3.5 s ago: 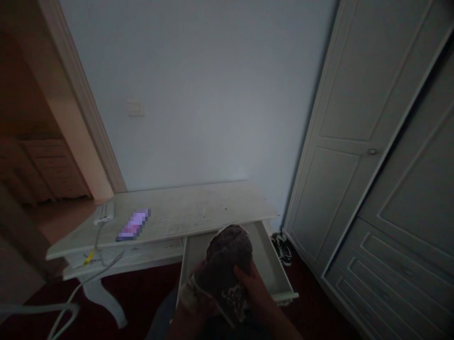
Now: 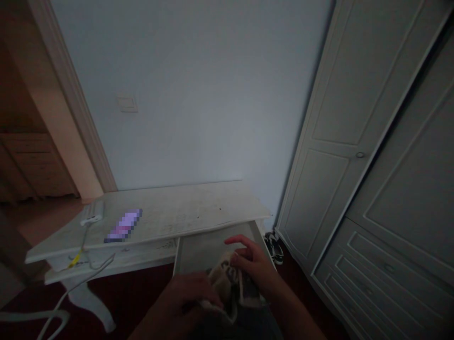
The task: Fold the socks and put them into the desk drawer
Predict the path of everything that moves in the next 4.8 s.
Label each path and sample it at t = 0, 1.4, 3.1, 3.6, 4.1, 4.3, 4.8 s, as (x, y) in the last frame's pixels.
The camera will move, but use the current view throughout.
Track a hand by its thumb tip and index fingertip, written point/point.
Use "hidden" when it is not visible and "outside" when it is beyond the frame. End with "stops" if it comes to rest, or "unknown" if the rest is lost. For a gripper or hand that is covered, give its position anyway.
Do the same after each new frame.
dark patterned cloth: (228, 291) (223, 289) (192, 272) (201, 266) (222, 255) stops
left hand: (217, 305)/(221, 314) (217, 286)/(225, 289) (184, 236)/(192, 227) (186, 226)/(193, 222) (187, 217)/(185, 217) (185, 217)/(179, 219) (188, 210)/(183, 211)
right hand: (227, 258)/(223, 245) (228, 260)/(222, 263) unknown

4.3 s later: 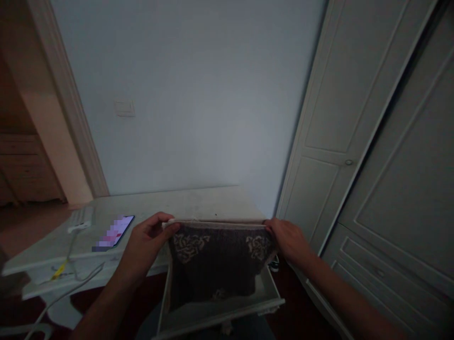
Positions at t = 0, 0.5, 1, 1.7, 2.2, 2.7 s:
dark patterned cloth: (219, 262) (221, 263) (215, 276) (214, 295) (215, 293) (217, 263)
left hand: (181, 223)/(175, 225) (184, 216)/(179, 217) (171, 271)/(172, 274) (184, 281)/(193, 277) (189, 288)/(195, 274) (192, 242)/(189, 246)
right hand: (267, 228)/(263, 228) (254, 231)/(253, 221) (262, 267)/(268, 266) unknown

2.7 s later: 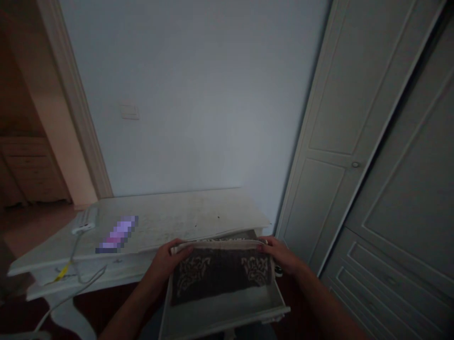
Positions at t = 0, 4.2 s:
dark patterned cloth: (220, 267) (229, 255)
left hand: (194, 246)/(191, 249) (174, 307)/(170, 285)
right hand: (257, 248)/(255, 246) (234, 268)/(227, 248)

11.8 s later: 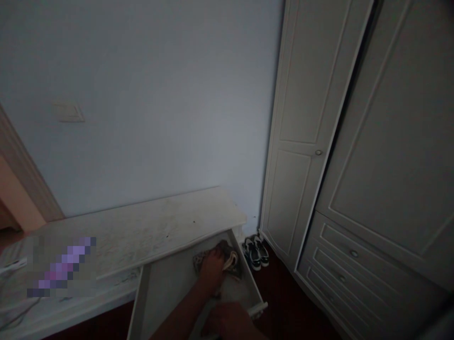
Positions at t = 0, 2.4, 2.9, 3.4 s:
dark patterned cloth: (219, 262) hidden hidden (148, 300)
right hand: (203, 339)/(202, 334) (207, 339)/(209, 332) outside/(211, 331) outside/(217, 323)

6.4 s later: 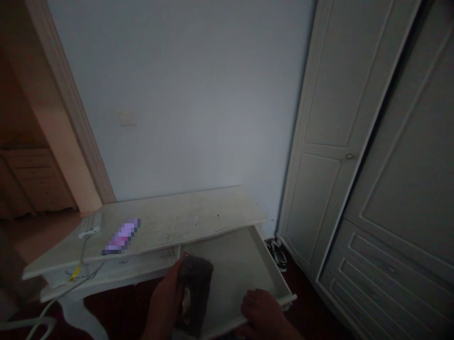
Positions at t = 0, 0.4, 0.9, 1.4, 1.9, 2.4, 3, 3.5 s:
dark patterned cloth: (193, 293) (214, 287) (209, 294) (232, 265) (236, 267) (202, 313) (248, 295) (243, 302)
white desk drawer: (228, 274) (228, 274) (228, 274) (223, 273) (221, 267) (222, 262) stops
left hand: (179, 278)/(184, 257) (209, 284)/(218, 261) (210, 324)/(210, 315) (203, 328)/(204, 324) (202, 312)/(205, 313) (167, 279)/(170, 285) (196, 292)/(202, 293) (190, 298)/(199, 291)
right hand: (233, 339)/(246, 317) (224, 338)/(237, 320) (206, 288)/(202, 275) (232, 263)/(230, 249) (238, 273)/(225, 251) outside/(167, 322) (228, 329)/(225, 323) (220, 339)/(226, 334)

